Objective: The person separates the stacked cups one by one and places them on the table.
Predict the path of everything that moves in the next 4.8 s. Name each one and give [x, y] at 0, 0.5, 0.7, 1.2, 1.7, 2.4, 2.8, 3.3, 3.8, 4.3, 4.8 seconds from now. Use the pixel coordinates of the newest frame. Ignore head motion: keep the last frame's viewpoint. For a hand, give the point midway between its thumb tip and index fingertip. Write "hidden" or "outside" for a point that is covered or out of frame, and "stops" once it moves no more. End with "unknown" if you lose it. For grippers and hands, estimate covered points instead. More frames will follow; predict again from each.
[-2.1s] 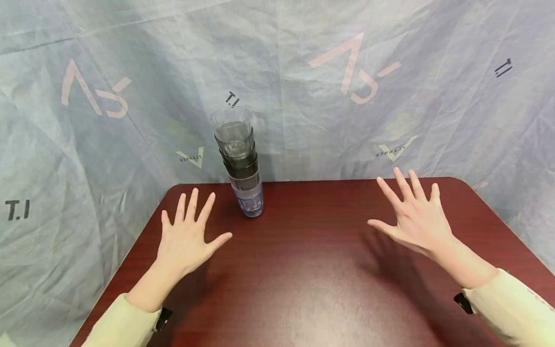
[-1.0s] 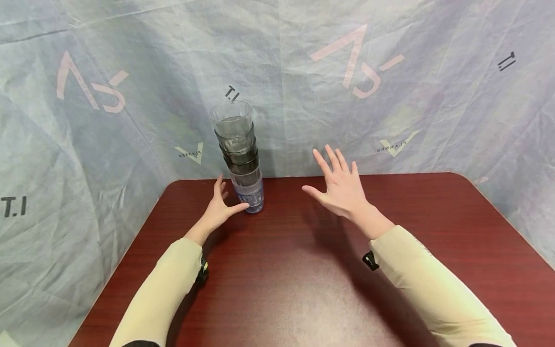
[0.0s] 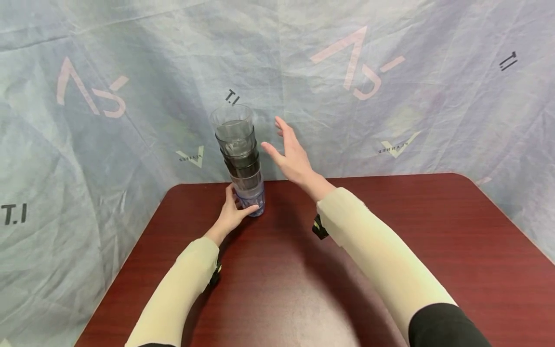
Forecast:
clear plastic cup: [234, 125] [234, 125] [234, 125] [233, 125] [232, 125] [233, 106] [259, 108] [300, 131] [311, 164] [310, 185] [307, 192]
right hand: [270, 129] [250, 117] [245, 118] [239, 120] [239, 119] [243, 97] [270, 95] [309, 120] [317, 157] [314, 178] [311, 183]

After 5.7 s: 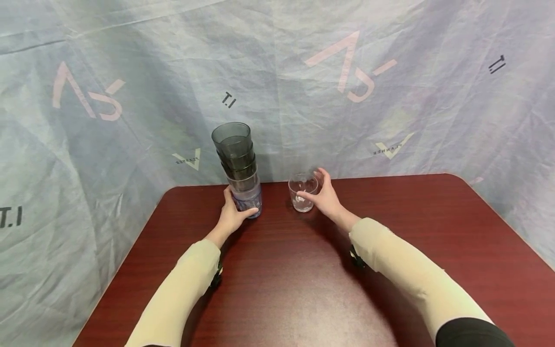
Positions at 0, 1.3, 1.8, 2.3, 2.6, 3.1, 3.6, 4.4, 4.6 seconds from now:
dark gray plastic cup: [233, 143] [233, 143] [233, 142] [233, 143] [232, 142] [232, 133] [240, 119] [291, 127] [304, 132]
right hand: [310, 179] [245, 138] [238, 139] [238, 138] [238, 138] [238, 128] [246, 113] [296, 122] [308, 127]

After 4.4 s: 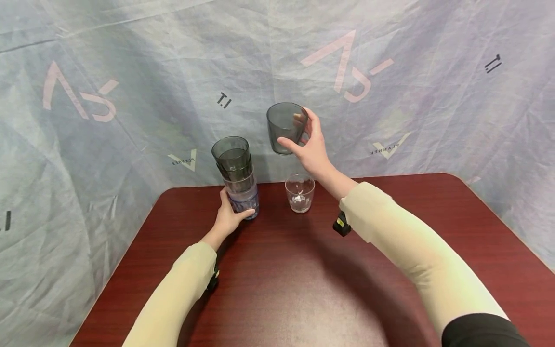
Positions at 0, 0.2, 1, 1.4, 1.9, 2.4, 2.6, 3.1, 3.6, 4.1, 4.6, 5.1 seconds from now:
dark gray plastic cup: [287, 127] [300, 132] [331, 161] [334, 174] [334, 186] [332, 190] stops
right hand: [292, 122] [305, 128] [336, 157] [339, 170] [340, 181] [338, 185] [339, 186] [342, 171] [325, 138] [280, 142] [249, 150] [239, 151]

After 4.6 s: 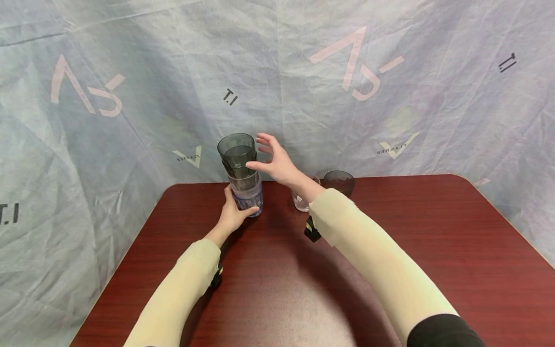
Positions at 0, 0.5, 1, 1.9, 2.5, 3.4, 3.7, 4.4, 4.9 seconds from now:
smoky gray faceted cup: [238, 152] [238, 153] [238, 153] [235, 147] [239, 138] [311, 145] [337, 149] [381, 165] [381, 179]
right hand: [254, 148] [244, 148] [243, 150] [242, 144] [247, 134] [317, 142] [345, 146] [388, 162] [386, 176]

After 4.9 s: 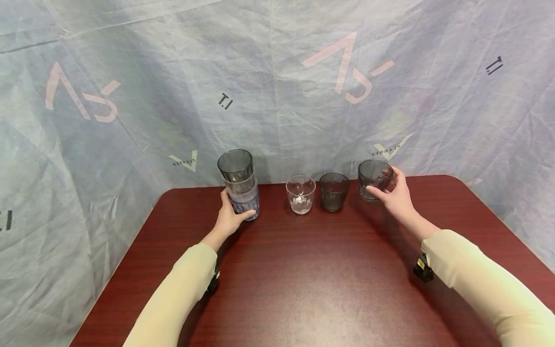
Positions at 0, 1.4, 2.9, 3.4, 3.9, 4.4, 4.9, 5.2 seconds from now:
smoky gray faceted cup: [375, 180] [366, 189] stops
smoky gray faceted cup: [237, 167] [237, 167] [237, 167] [235, 167] [235, 167] [235, 166] [237, 161] [243, 153]
right hand: [380, 177] [371, 171] [247, 166] [241, 164] [241, 164] [241, 165] [243, 157] [251, 149]

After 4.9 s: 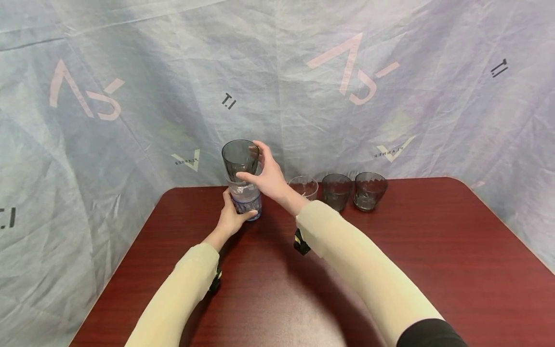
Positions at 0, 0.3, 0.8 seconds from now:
smoky gray faceted cup: [241, 161] [247, 153] [275, 151]
right hand: [247, 157] [254, 149] [283, 146]

